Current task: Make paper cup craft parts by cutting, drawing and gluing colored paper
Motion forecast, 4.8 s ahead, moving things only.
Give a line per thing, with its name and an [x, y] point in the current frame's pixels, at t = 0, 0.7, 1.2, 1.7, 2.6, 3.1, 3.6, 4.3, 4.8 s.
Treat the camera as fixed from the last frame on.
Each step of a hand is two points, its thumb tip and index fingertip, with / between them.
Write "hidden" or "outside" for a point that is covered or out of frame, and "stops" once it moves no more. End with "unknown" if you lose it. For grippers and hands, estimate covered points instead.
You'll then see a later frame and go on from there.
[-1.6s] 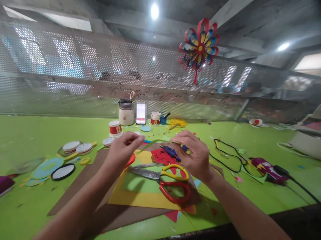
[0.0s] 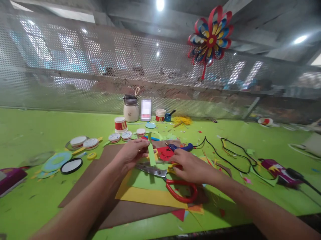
light green paper strip: [151, 148] [140, 139] [139, 135] [148, 136] [150, 137] [142, 138] [152, 139] [151, 137] [150, 136]
scissors with red and yellow handles: [168, 176] [171, 173] [172, 161] [171, 164] [170, 164] [171, 165] stops
left hand: [152, 144]/[150, 144] [139, 135]/[137, 135] [138, 132]/[137, 134] [149, 137]/[145, 133] [152, 142]/[148, 131] [154, 140]/[149, 130] stops
right hand: [175, 168]/[170, 166] [177, 178]/[170, 172] [174, 175]/[167, 162] [168, 171]/[167, 167] [170, 170]/[166, 165] unknown

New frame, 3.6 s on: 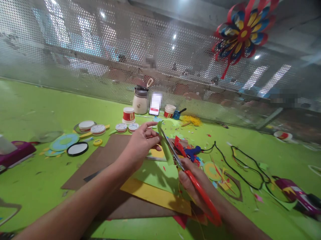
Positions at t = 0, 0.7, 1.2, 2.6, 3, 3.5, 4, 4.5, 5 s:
light green paper strip: [162, 135] [161, 133] [161, 132] [162, 137] [164, 143] [166, 142] stops
scissors with red and yellow handles: [182, 168] [182, 168] [183, 169] [190, 166] [192, 167] stops
left hand: [164, 138]/[159, 125] [165, 138]/[159, 125] [166, 139]/[160, 125] [159, 142]/[159, 128] [161, 148]/[163, 131] [160, 147]/[163, 130] [161, 145]/[160, 132] [161, 147]/[159, 149] [160, 144]/[160, 147]
right hand: [177, 173]/[171, 163] [177, 172]/[173, 168] [177, 172]/[174, 166] [187, 173]/[183, 170] [190, 178]/[185, 169] [193, 177]/[186, 170] [194, 176]/[189, 165] [191, 178]/[186, 164] [192, 178]/[186, 164]

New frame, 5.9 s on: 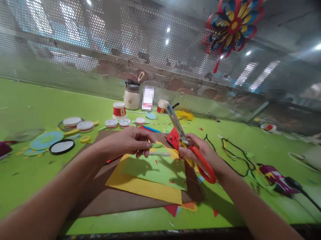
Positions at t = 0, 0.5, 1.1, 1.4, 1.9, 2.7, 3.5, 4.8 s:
light green paper strip: [160, 146] [166, 154] [166, 150] [167, 148] [168, 152] [162, 132] [135, 112] [150, 127]
scissors with red and yellow handles: [186, 143] [179, 149] [184, 142] [192, 139] [179, 151] [188, 143] hidden [172, 160]
left hand: [156, 147]/[155, 148] [166, 153]/[164, 155] [163, 151]/[157, 158] [163, 149]/[157, 156] [166, 159]/[162, 166] [166, 138]/[163, 142] [144, 118]/[141, 123] [148, 123]/[146, 127]
right hand: [178, 151]/[178, 143] [169, 161]/[171, 145] [176, 155]/[175, 143] [184, 144]/[185, 135] [172, 162]/[170, 147] [176, 145]/[179, 136] unknown

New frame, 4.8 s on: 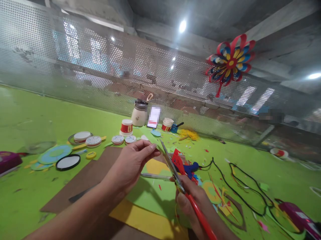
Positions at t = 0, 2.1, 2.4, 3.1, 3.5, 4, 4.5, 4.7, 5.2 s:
light green paper strip: [160, 149] [167, 155] [164, 154] [157, 141] [156, 142] [157, 143] [161, 153] [162, 147] [175, 160]
scissors with red and yellow handles: [180, 187] hidden [182, 188] [182, 187] [183, 188] [183, 189] [184, 178] [190, 171] [199, 173]
left hand: [159, 145]/[157, 149] [163, 146]/[161, 152] [163, 147]/[162, 153] [163, 148]/[160, 152] [162, 147]/[160, 152] [162, 148]/[159, 152] [161, 148]/[158, 153] [162, 149]/[162, 158] [175, 167]/[177, 178]

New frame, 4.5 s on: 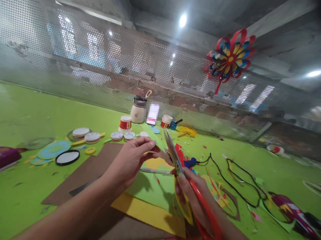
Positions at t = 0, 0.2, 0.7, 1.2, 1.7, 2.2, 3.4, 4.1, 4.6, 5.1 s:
light green paper strip: [159, 148] [160, 142] [173, 154] [174, 156] [167, 155] [169, 157] [156, 151] [155, 147] [154, 146] [157, 151]
scissors with red and yellow handles: [181, 172] [187, 165] [196, 166] [194, 166] [190, 166] [194, 167] [177, 184] [177, 175] [180, 173] [166, 192]
left hand: [159, 143]/[156, 148] [160, 144]/[160, 152] [172, 161]/[174, 171] [177, 170]/[185, 159] [175, 159]/[176, 158] [175, 161]/[178, 160] [156, 140]/[153, 143] [161, 149]/[154, 155] [158, 147]/[152, 154] [158, 150]/[152, 161]
right hand: [178, 174]/[172, 177] [182, 168]/[176, 165] [183, 173]/[184, 160] [185, 176]/[178, 162] [184, 172]/[174, 167] [180, 177]/[181, 162] [172, 190]/[165, 179] [174, 179]/[167, 177] [180, 177]/[172, 181] [164, 209]/[164, 190]

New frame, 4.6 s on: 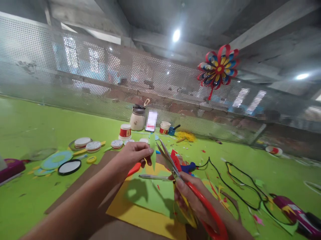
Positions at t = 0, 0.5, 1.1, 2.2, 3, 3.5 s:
light green paper strip: [153, 151] [155, 154] [151, 156] [107, 199] [118, 207] [122, 225]
scissors with red and yellow handles: [178, 176] [166, 197] [168, 199] [170, 204] [170, 198] [171, 203]
left hand: [157, 151]/[152, 158] [156, 154]/[152, 165] [154, 152]/[149, 152] [112, 196]/[110, 196] [121, 206]/[120, 203] [124, 198]/[122, 194]
right hand: [178, 179]/[171, 184] [165, 214]/[165, 195] [172, 213]/[167, 196] [177, 214]/[168, 199] stops

